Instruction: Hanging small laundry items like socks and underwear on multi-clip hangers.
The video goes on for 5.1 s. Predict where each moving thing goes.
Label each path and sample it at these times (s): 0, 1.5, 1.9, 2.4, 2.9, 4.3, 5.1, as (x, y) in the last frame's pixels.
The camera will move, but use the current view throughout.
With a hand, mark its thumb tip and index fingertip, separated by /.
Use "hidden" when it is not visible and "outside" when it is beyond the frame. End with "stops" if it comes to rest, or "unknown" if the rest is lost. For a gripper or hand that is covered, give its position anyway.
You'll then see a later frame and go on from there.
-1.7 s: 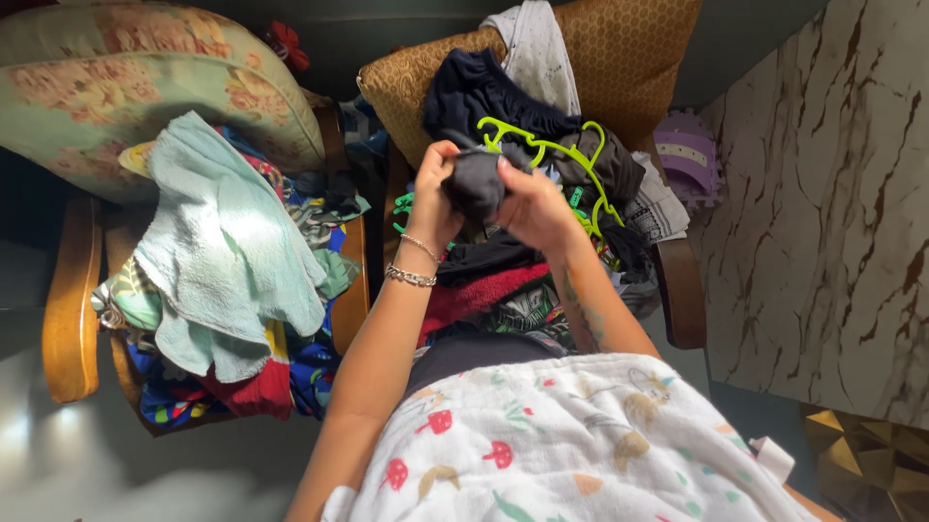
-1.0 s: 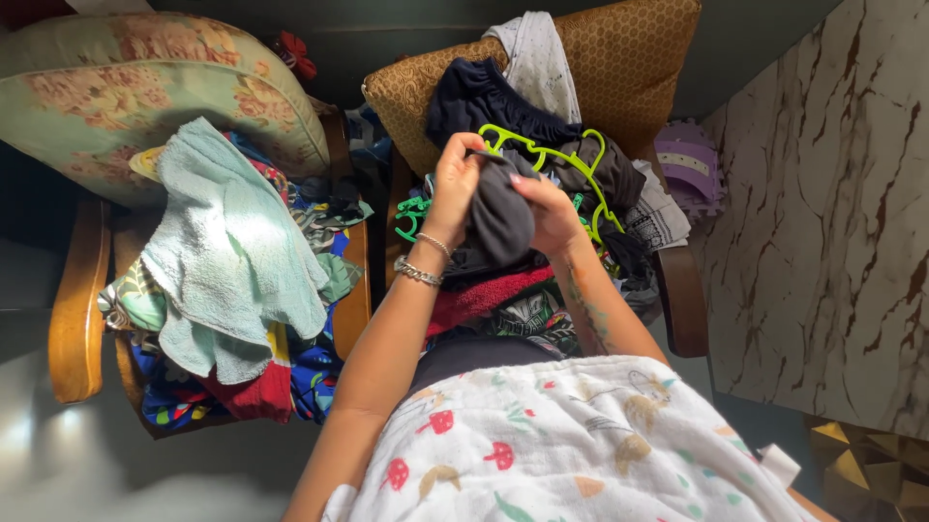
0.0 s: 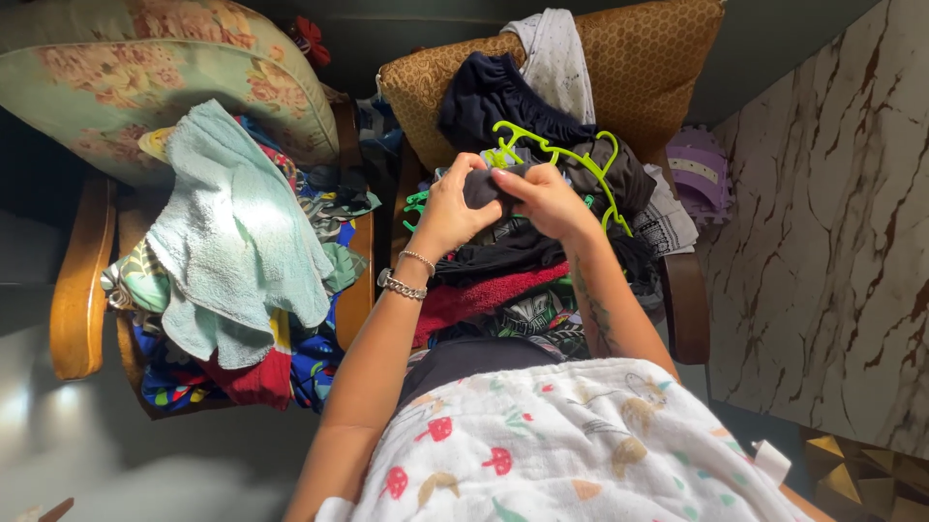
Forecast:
dark gray sock pair: (496, 260) (496, 260) (496, 260) (544, 234) (519, 209) (523, 140) (520, 145)
lime green clip hanger: (563, 170) (563, 170) (564, 161) (556, 169) (566, 139) (599, 145) (599, 145)
left hand: (501, 204)/(481, 166) (384, 207)/(381, 199) (523, 201)/(528, 193) (537, 230)/(527, 234) (512, 200)/(519, 206) (505, 123)/(498, 117) (495, 134)/(492, 122)
right hand: (502, 172)/(506, 194) (392, 200)/(394, 194) (580, 185)/(579, 179) (576, 218)/(562, 223) (582, 172)/(566, 179) (527, 130)/(534, 122) (535, 131)/(528, 124)

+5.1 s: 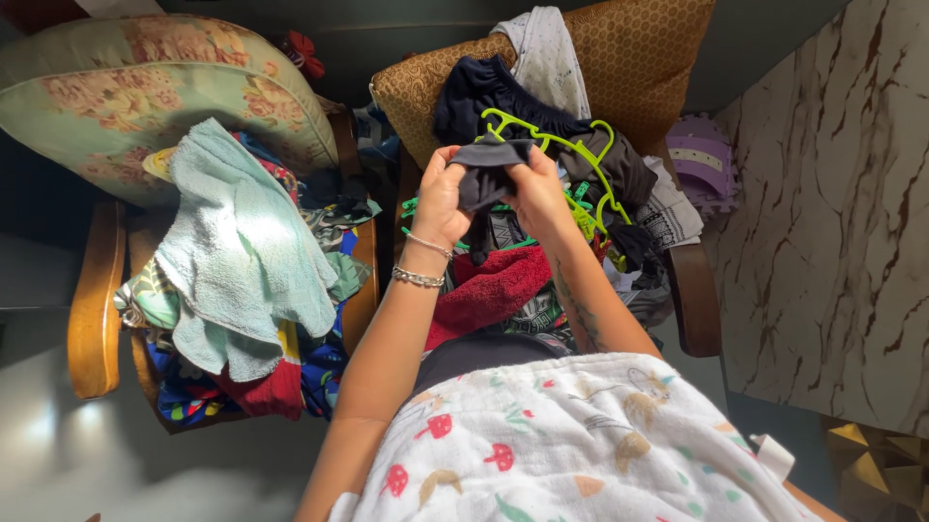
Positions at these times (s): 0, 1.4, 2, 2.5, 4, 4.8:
dark gray sock pair: (488, 174) (503, 189) (468, 239) (500, 200) (366, 213) hidden
left hand: (465, 161)/(462, 149) (469, 142)/(476, 146) (486, 163)/(481, 155) (495, 206)/(492, 193) (333, 220)/(328, 187) (502, 234)/(508, 199)
right hand: (505, 157)/(498, 149) (526, 143)/(504, 136) (496, 197)/(470, 201) (508, 138)/(527, 163) (398, 187)/(408, 207) (523, 199)/(514, 200)

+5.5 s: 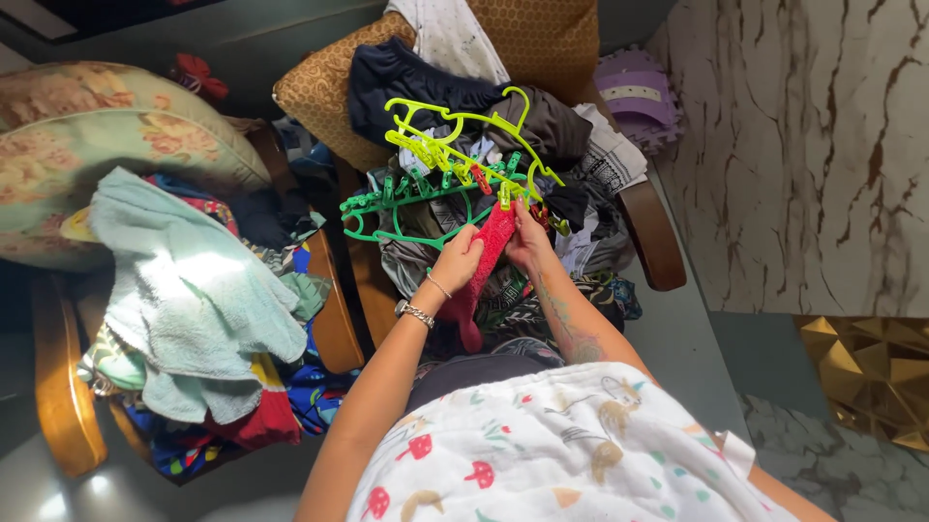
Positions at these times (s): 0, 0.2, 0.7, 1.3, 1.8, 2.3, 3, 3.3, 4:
red fuzzy sock pair: (480, 265) (479, 267) (474, 262) (474, 246) (456, 241) (434, 322) (411, 450) (378, 470) outside
black sock: (572, 203) (572, 203) (572, 203) (591, 192) (545, 109) (457, 178) (350, 377) (321, 417) outside
lime green clip hanger: (467, 148) (471, 150) (471, 132) (484, 160) stops
left hand: (481, 239)/(480, 237) (481, 242)/(476, 242) (467, 234)/(468, 234) (494, 199)/(497, 183) (470, 188)/(462, 165) (453, 263)/(456, 251) (375, 385)/(361, 353) (340, 424)/(329, 389) outside
right hand: (521, 196)/(505, 199) (506, 186)/(495, 201) (515, 159)/(499, 179) (587, 199)/(591, 199) (582, 74)/(576, 57) (472, 83)/(466, 49) (318, 326)/(294, 347) (322, 359)/(267, 334) outside

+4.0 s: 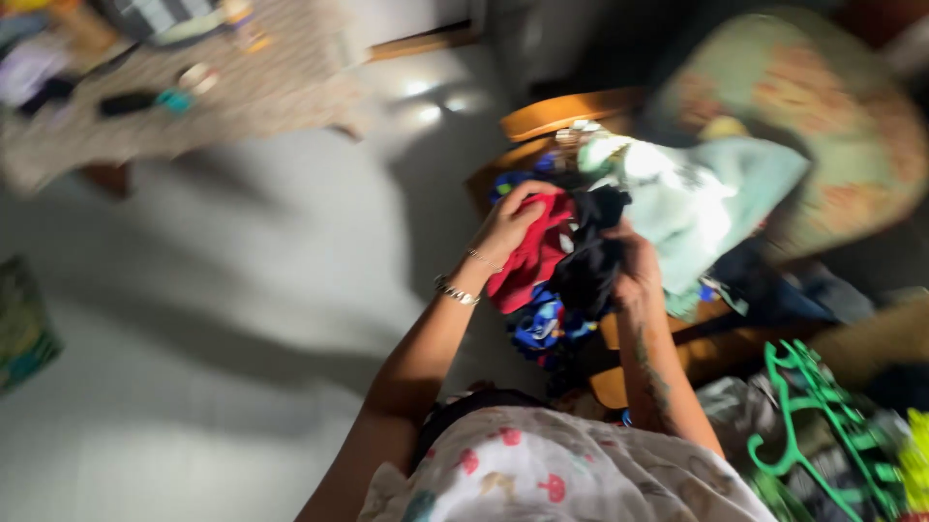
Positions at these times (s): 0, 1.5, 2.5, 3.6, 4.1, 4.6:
red fuzzy sock pair: (531, 252) (288, 232) (8, 80) (51, 51) outside (173, 81)
black sock: (592, 255) (288, 170) outside outside outside (41, 15)
black sock: (48, 96) (48, 96) (48, 96) (55, 91) outside (108, 30)
left hand: (544, 205)/(553, 190) (266, 170)/(266, 151) outside (84, 91)/(83, 91) outside (167, 28)/(165, 24)
right hand: (605, 233)/(593, 198) (309, 157)/(290, 136) outside (55, 24)/(59, 29) outside (160, 43)/(175, 45)

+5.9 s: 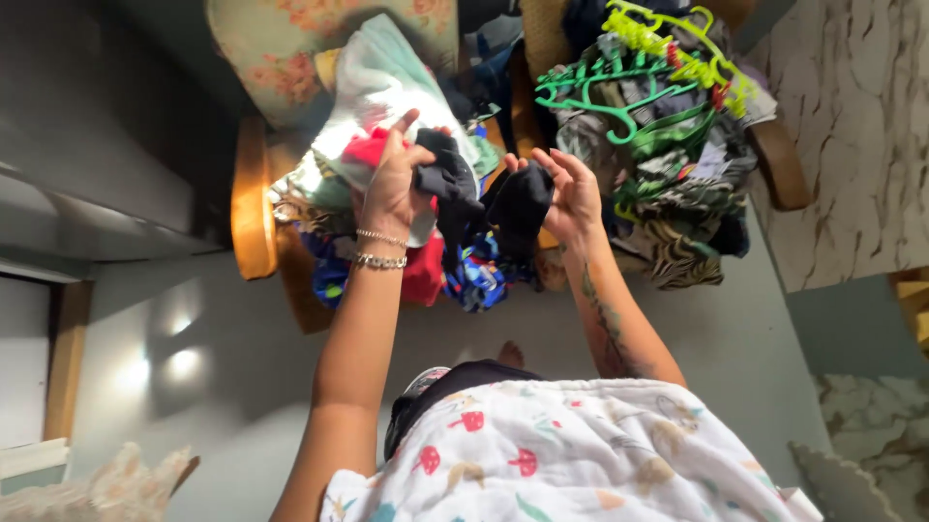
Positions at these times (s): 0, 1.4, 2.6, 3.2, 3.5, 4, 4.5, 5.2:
red fuzzy sock pair: (372, 149) (390, 183) stops
black sock: (520, 207) (660, 58) (637, 33) (615, 44) (605, 65) (595, 51) (614, 37) (619, 36)
black sock: (449, 181) (708, 11) outside (646, 5) (636, 25) (630, 7) outside outside
left hand: (432, 156)/(420, 111) (666, 22)/(668, 31) (635, 35)/outside (575, 76)/(572, 64) (582, 80)/(588, 64) (579, 29)/(577, 18) (583, 28)/(587, 15) outside/(571, 6)
right hand: (553, 152)/(536, 150) (676, 32)/(666, 25) (629, 54)/(617, 38) (637, 23)/(630, 11) (622, 39)/(615, 31) (605, 42)/(588, 38) outside/(613, 7) outside

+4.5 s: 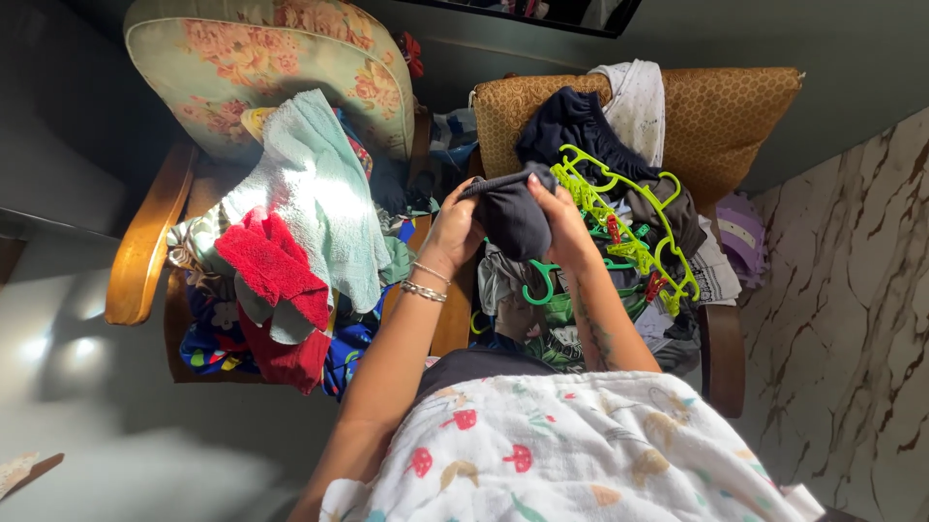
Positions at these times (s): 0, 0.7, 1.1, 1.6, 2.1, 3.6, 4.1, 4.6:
black sock: (512, 213) (524, 210) (520, 194) (520, 218) (515, 194) hidden hidden hidden
black sock: (509, 216) (521, 213) (517, 198) (517, 222) (515, 197) hidden hidden hidden
dark green clip hanger: (566, 249) (566, 249) (566, 249) (566, 249) (566, 249) (566, 249) (554, 236) (539, 242)
left hand: (480, 191)/(488, 179) (467, 157)/(475, 162) (521, 228)/(515, 203) (520, 238)/(515, 210) (511, 250)/(491, 233) (496, 187)/(504, 161) (565, 279)/(577, 256) (537, 296)/(543, 266)
right hand: (534, 179)/(518, 181) (559, 171)/(549, 174) (538, 164)/(540, 167) (536, 194)/(492, 197) (488, 199)/(497, 191) (515, 175)/(531, 159) (678, 236)/(700, 237) (665, 252)/(671, 270)

